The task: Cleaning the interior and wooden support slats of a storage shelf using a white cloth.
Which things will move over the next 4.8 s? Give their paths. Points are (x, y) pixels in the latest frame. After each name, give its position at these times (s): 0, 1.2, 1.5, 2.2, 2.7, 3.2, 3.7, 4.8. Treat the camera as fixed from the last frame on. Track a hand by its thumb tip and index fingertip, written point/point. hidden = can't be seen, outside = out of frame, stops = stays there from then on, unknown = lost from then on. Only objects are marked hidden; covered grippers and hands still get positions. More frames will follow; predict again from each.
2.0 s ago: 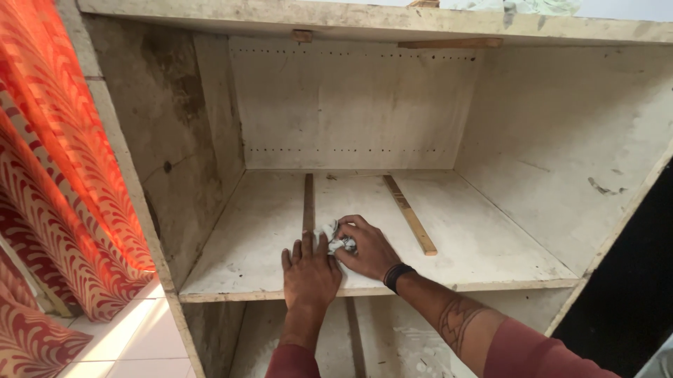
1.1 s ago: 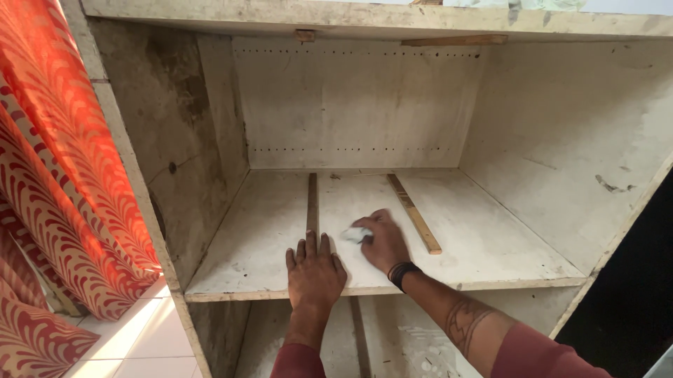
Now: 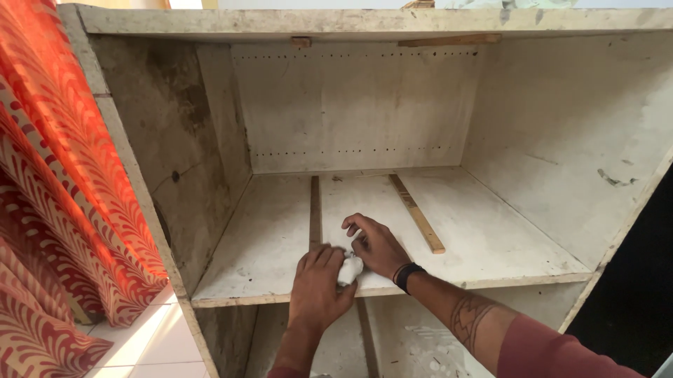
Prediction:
small white cloth: (348, 269) (240, 268) (282, 259) (344, 252) (351, 253) (355, 250) (348, 251) (378, 250)
left hand: (349, 281)/(341, 255) (252, 284)/(253, 257) (282, 276)/(273, 241) (339, 252)/(321, 246) (331, 259)/(321, 243) stops
right hand: (359, 241)/(348, 226) (351, 248)/(347, 248) (345, 251)/(342, 243) (343, 259)/(339, 245) (344, 256)/(336, 248) (351, 252)/(347, 246) (347, 253)/(338, 243) (401, 263)/(366, 251)

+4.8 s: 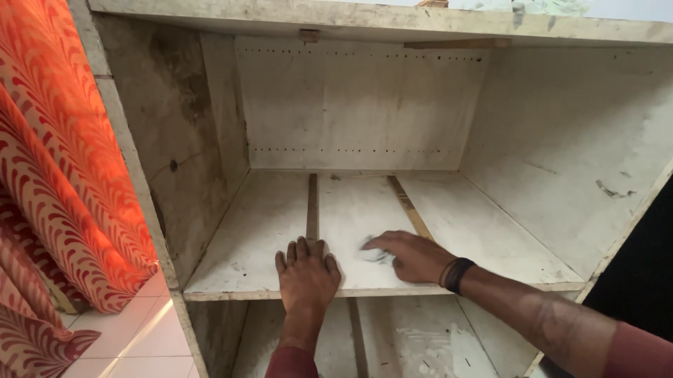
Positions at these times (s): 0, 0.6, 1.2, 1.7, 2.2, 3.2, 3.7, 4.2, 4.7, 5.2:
small white cloth: (376, 250) (366, 271) (510, 265) (508, 235) (428, 213) (327, 259) (331, 258) (334, 248) (340, 247) (348, 245)
left hand: (328, 257)/(317, 241) (328, 257)/(316, 241) (328, 257)/(316, 239) (327, 258)/(315, 241) (326, 259)/(314, 243) (308, 255)/(295, 231) (309, 257)/(299, 241) (314, 255)/(300, 241) stops
right hand: (398, 264)/(364, 250) (360, 280)/(353, 259) (512, 272)/(503, 260) (509, 242)/(506, 222) (428, 216)/(424, 200) (325, 265)/(318, 253) (330, 264)/(321, 252) (340, 253)/(324, 238) (341, 252)/(330, 239) (347, 250)/(336, 245)

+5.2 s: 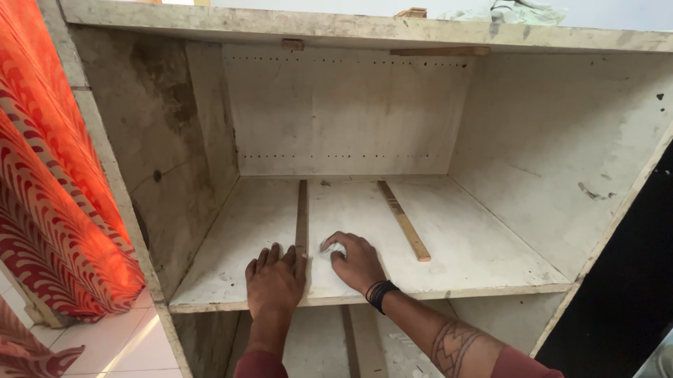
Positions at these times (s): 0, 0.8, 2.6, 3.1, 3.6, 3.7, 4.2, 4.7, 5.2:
small white cloth: (336, 250) (429, 276) (407, 265) (365, 262) (341, 251) (341, 253) (337, 257) hidden hidden
right hand: (336, 255)/(325, 250) (428, 285)/(416, 269) (402, 274)/(398, 265) (359, 271)/(355, 262) (336, 258)/(333, 249) (337, 259)/(332, 249) (332, 277)/(326, 242) (339, 273)/(324, 257) (336, 273)/(325, 260)

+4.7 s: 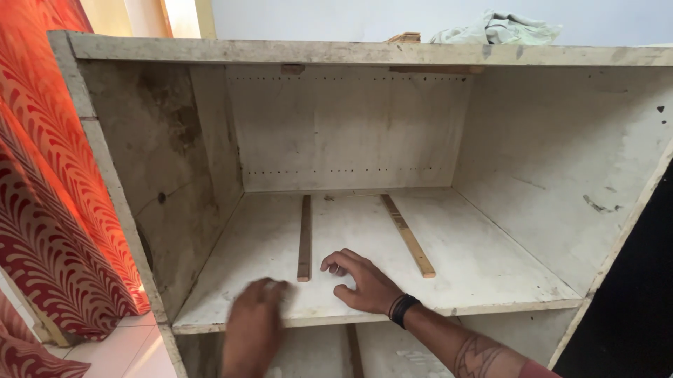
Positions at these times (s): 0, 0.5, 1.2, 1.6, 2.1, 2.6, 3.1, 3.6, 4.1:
small white cloth: hidden hidden (266, 254) (230, 258) (272, 254) (242, 269) (264, 270) (328, 274) (367, 267)
left hand: (271, 306)/(281, 281) (255, 285)/(253, 263) (297, 277)/(279, 252) (275, 272)/(246, 255) (274, 273)/(274, 262) (250, 281)/(236, 265) (263, 280)/(263, 263) (330, 277)/(323, 253) (334, 281)/(318, 265)
right hand: (342, 288)/(327, 272) (339, 288)/(328, 275) (338, 290)/(329, 276) (336, 290)/(327, 278) (336, 290)/(329, 280) (336, 290)/(331, 283) (336, 289)/(331, 283) (332, 292)/(328, 259) (376, 271)/(367, 259)

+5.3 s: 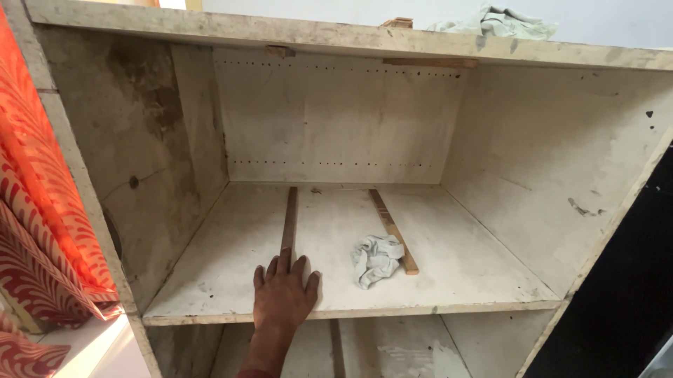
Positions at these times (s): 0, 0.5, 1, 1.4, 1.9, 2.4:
small white cloth: (377, 259) (377, 259) (377, 259) (377, 259) (337, 249) (350, 242)

